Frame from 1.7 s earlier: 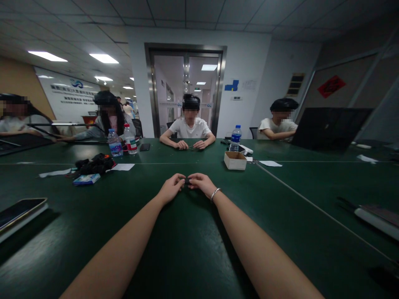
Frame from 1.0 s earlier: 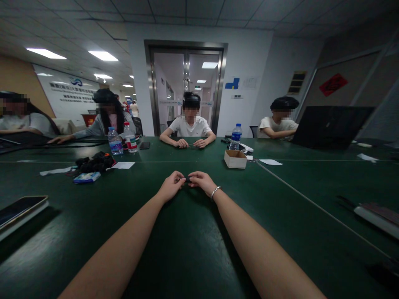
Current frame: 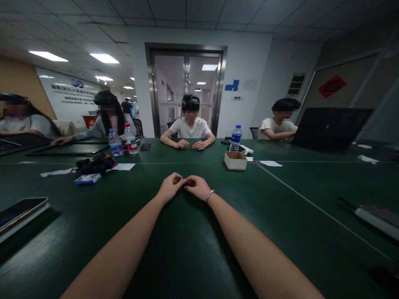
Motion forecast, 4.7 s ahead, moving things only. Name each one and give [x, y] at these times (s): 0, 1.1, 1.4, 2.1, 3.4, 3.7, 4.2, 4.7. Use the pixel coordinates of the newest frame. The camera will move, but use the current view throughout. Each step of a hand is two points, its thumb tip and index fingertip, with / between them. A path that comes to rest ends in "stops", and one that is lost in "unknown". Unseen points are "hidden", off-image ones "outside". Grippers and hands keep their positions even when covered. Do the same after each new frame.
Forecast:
left hand: [186, 180]/[183, 180] [186, 180]/[184, 181] [185, 180]/[184, 182] [185, 180]/[183, 188] [184, 180]/[185, 180] stops

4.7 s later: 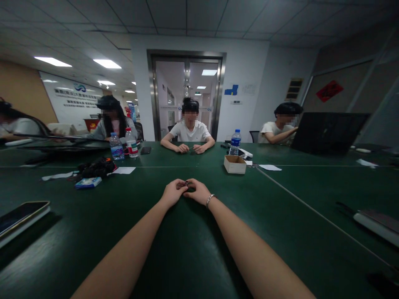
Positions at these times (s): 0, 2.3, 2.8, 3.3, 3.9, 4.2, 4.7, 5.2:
black binder clip: [392, 280] hidden hidden [258, 210] [194, 183] stops

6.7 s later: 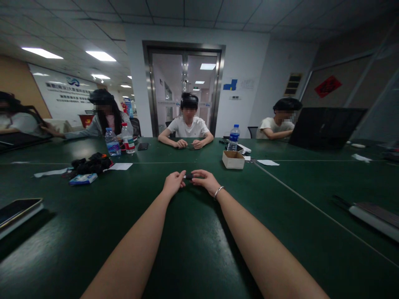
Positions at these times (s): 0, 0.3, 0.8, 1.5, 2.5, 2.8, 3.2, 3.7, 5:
left hand: [186, 171]/[184, 179] [186, 172]/[184, 178] [189, 177]/[186, 176] [187, 173]/[186, 178] [188, 174]/[185, 174] [189, 175]/[184, 171] [190, 177]/[189, 173] [186, 173]/[188, 173] [189, 176]/[186, 170]

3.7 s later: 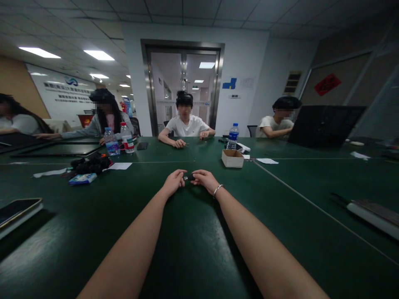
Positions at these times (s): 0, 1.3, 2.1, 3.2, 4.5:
left hand: [185, 173]/[187, 172] [188, 175]/[185, 169] [187, 173]/[186, 182] [185, 173]/[187, 174] [185, 175]/[187, 173]

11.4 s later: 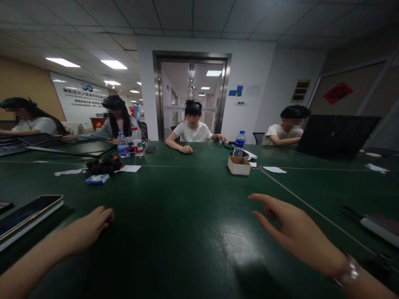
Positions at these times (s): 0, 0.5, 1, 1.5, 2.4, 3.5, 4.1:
right hand: [256, 216]/[250, 198] [192, 190]/[193, 185] [194, 187]/[195, 182] [197, 182]/[197, 179] [197, 186]/[198, 179] [197, 178]/[200, 184] [196, 183]/[197, 180]

